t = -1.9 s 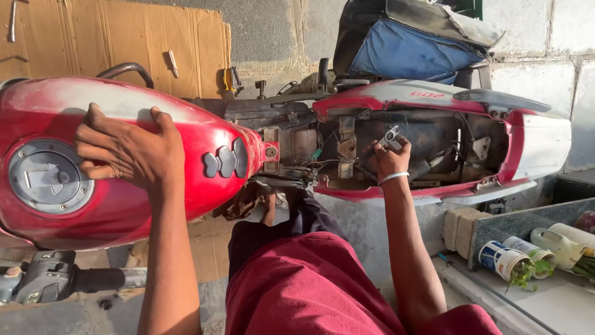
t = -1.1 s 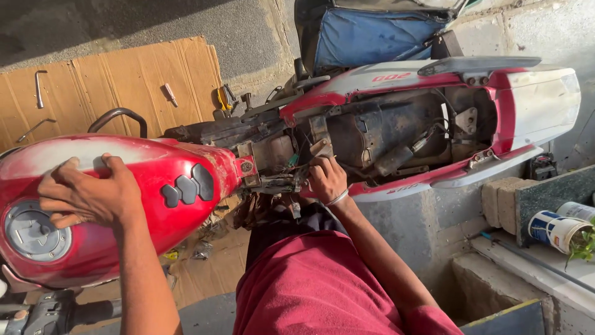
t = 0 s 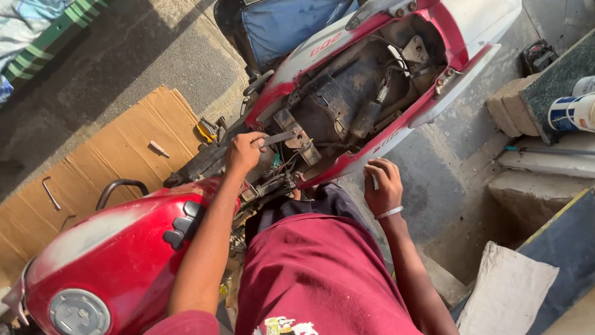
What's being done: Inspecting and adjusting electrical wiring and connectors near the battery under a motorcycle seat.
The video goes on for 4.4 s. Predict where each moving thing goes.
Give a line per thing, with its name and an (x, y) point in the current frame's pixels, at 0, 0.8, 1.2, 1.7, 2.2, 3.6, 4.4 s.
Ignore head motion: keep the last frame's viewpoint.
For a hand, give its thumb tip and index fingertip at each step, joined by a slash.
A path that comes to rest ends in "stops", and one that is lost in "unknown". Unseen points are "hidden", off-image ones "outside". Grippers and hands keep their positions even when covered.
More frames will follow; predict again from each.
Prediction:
flat metal wrench: (272, 140) (277, 118) (276, 111) (279, 112) (279, 112) (281, 122) (287, 127)
left hand: (263, 138)/(266, 136) (278, 116)/(268, 113) (289, 122)/(267, 105) (291, 117)/(268, 111) (292, 146)/(271, 148) (294, 119)/(276, 124) (299, 116)/(281, 135)
right hand: (367, 175)/(366, 170) (346, 149)/(345, 142) (342, 126)/(350, 106) (344, 121)/(348, 103) (342, 112)/(350, 93) (346, 125)/(349, 107) (346, 121)/(348, 105)

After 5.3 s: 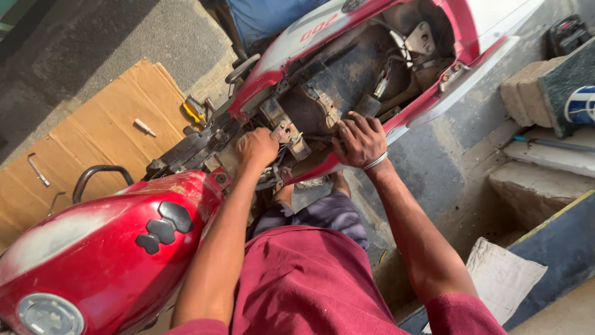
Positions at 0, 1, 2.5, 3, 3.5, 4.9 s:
flat metal wrench: (271, 140) (262, 120) (262, 101) (252, 96) (253, 118) (254, 126)
left hand: (279, 127)/(262, 139) (279, 128)/(258, 123) (264, 103)/(264, 101) (263, 99)/(260, 101) (269, 126)/(257, 124) (262, 122)/(259, 123)
right hand: (335, 137)/(339, 121) (338, 136)/(342, 120) (337, 87)/(355, 72) unknown

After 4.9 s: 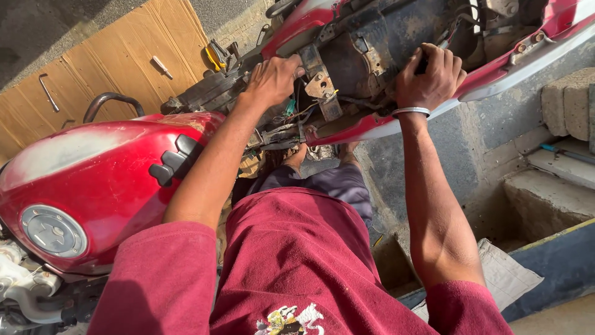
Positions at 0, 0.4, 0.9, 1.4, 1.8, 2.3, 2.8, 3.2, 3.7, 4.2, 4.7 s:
flat metal wrench: (286, 73) (289, 71) (293, 73) (296, 76) (298, 72) (299, 72) (294, 68) (290, 67) (291, 73) (296, 92) (347, 133)
left hand: (297, 69)/(293, 69) (293, 68)/(290, 69) (300, 73)/(293, 72) (316, 74)/(309, 74) (320, 79)/(308, 74) (315, 81)/(310, 76) (320, 82)/(310, 78) (308, 82)/(309, 69) (319, 109)/(304, 74) (317, 91)/(304, 76) (355, 121)/(352, 118)
right hand: (419, 51)/(422, 50) (420, 50)/(422, 47) (421, 49)/(425, 48) (422, 49)/(427, 48) (420, 51)/(424, 50) (420, 53)/(425, 51) (422, 52)/(426, 52) (422, 51)/(425, 52) (422, 50)/(425, 49) (420, 49)/(425, 48) (418, 64)/(427, 57)

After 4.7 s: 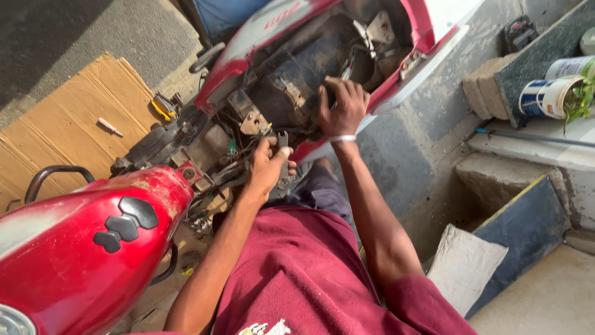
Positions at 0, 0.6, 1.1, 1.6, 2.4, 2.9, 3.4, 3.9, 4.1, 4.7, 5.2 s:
flat metal wrench: (283, 158) (383, 92) (372, 47) (379, 44) (374, 41) (379, 36) (381, 49) (381, 52) (383, 50) (384, 62) (394, 57)
left hand: (286, 146)/(285, 144) (394, 100)/(391, 98) (374, 49)/(371, 59) (383, 42)/(380, 54) (378, 37)/(363, 39) (373, 39)/(365, 41) (390, 46)/(372, 64) (384, 61)/(370, 66) (386, 58)/(373, 64) (388, 56)/(379, 77) (399, 55)/(378, 64)
right hand: (323, 89)/(327, 82) (394, 84)/(389, 76) (434, 41)/(436, 22) (445, 32)/(447, 16) (411, 34)/(404, 14) (416, 27)/(404, 17) (409, 30)/(399, 17) outside outside outside outside

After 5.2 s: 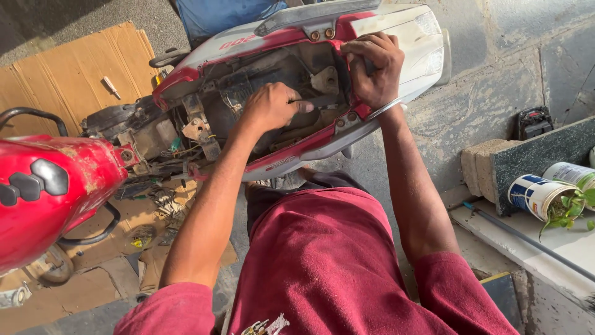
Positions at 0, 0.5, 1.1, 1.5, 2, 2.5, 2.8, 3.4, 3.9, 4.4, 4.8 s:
flat metal wrench: (311, 105) (311, 97) (315, 94) (309, 106) (316, 85) (317, 94) (318, 101) (323, 135) (340, 184) (347, 196) (344, 192)
left hand: (311, 104)/(297, 107) (311, 98)/(298, 94) (314, 95)/(297, 85) (310, 102)/(292, 102) (319, 84)/(294, 72) (318, 95)/(290, 89) (313, 98)/(290, 98) (315, 137)/(290, 152) (334, 184)/(308, 195) (340, 198)/(317, 208) (335, 193)/(317, 199)
right hand: (352, 56)/(345, 48) (352, 60)/(347, 51) (350, 58)/(350, 52) (346, 63)/(346, 57) (347, 65)/(346, 59) (346, 61)/(349, 58) (346, 61)/(349, 58) (360, 135)/(351, 115) (393, 181)/(386, 160) (396, 189)/(385, 176) (391, 186)/(379, 176)

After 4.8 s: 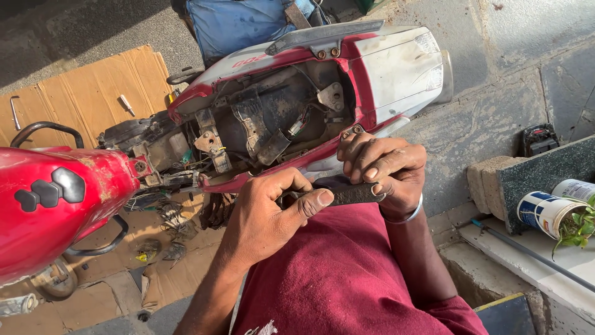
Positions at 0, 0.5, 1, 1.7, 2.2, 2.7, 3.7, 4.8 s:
flat metal wrench: (336, 195) (332, 188) (306, 165) (296, 155) (379, 139) (339, 117) (351, 136) (223, 231)
left hand: (328, 196)/(312, 203) (324, 190)/(316, 183) (288, 151)/(284, 137) (286, 142)/(284, 135) (272, 155)/(275, 149) (256, 180)/(259, 175) (299, 126)/(292, 120) (214, 230)/(217, 227)
right hand: (380, 188)/(369, 180) (368, 189)/(361, 185) (340, 190)/(337, 184) (319, 188)/(314, 173) (361, 146)/(361, 150) (347, 141)/(354, 149) (358, 155)/(363, 168) (285, 145)/(275, 129)

